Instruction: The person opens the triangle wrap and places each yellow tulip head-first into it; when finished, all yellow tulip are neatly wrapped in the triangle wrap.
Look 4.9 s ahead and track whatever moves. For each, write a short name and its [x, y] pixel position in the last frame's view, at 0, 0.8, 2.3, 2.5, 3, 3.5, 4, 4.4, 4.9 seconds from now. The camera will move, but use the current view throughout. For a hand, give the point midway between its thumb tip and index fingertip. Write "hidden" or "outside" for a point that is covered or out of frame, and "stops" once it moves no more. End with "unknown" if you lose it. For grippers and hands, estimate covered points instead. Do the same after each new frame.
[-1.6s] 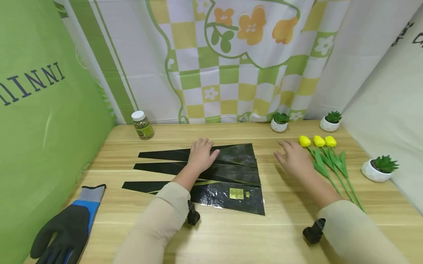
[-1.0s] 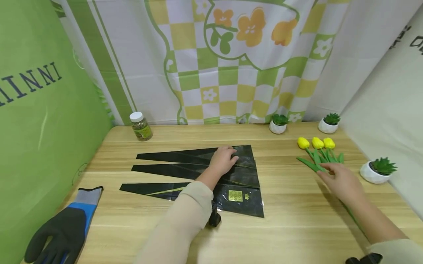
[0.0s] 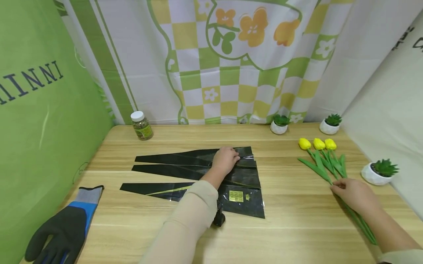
yellow tulip with green stem: [323, 172] [314, 158] [286, 148] [282, 148] [274, 149] [271, 150] stops
right hand: [333, 184] [319, 171] [272, 150] [267, 150] [260, 151] [262, 153] [281, 155] [295, 152] [290, 148]

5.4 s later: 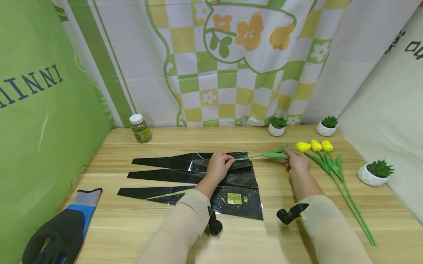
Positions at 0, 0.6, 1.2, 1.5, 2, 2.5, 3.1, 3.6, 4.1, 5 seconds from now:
yellow tulip with green stem: [268, 154] [256, 155] [245, 157] [245, 157] [245, 157] [245, 158] [236, 159] [232, 158] [212, 161] [206, 161]
right hand: [288, 149] [275, 149] [264, 150] [266, 150] [277, 149] [280, 149] [269, 154] [259, 156] [252, 157] [246, 158]

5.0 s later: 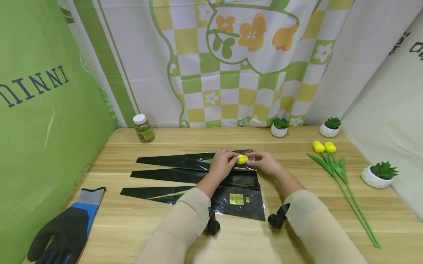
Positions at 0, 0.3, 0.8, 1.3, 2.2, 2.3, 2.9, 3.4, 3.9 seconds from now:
yellow tulip with green stem: [208, 161] [208, 162] [208, 160] [207, 156] [205, 151] [205, 151] [204, 151] [203, 152] [206, 149]
black triangular flower wrap: [199, 161] [199, 162] [198, 160] [197, 157] [196, 154] [196, 154] [196, 153] [196, 154] [197, 149]
left hand: [242, 156] [242, 156] [241, 155] [239, 148] [235, 144] stops
right hand: [248, 159] [249, 159] [269, 161] [294, 168] [339, 179] [342, 180] [342, 184] [343, 185] [339, 183]

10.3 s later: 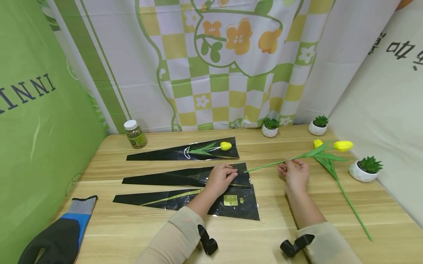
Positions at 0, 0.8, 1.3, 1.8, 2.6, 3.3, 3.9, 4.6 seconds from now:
yellow tulip with green stem: [306, 155] [282, 161] [272, 163] [269, 163] [266, 169] stops
right hand: [291, 158] [267, 165] [257, 166] [254, 167] [257, 172] [281, 162] [293, 163] [296, 162]

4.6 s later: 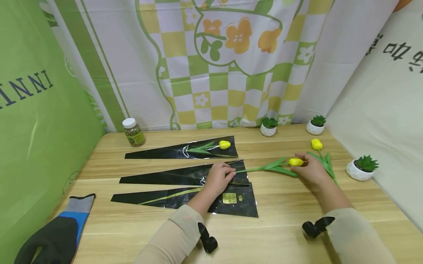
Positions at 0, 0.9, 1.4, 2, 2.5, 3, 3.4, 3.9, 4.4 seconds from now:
yellow tulip with green stem: [264, 169] [254, 168] [244, 169] [236, 170] [222, 172] [210, 173] [206, 173] stops
right hand: [294, 161] [284, 161] [274, 163] [265, 165] [258, 167] [250, 168] [246, 168] [243, 169] [254, 165]

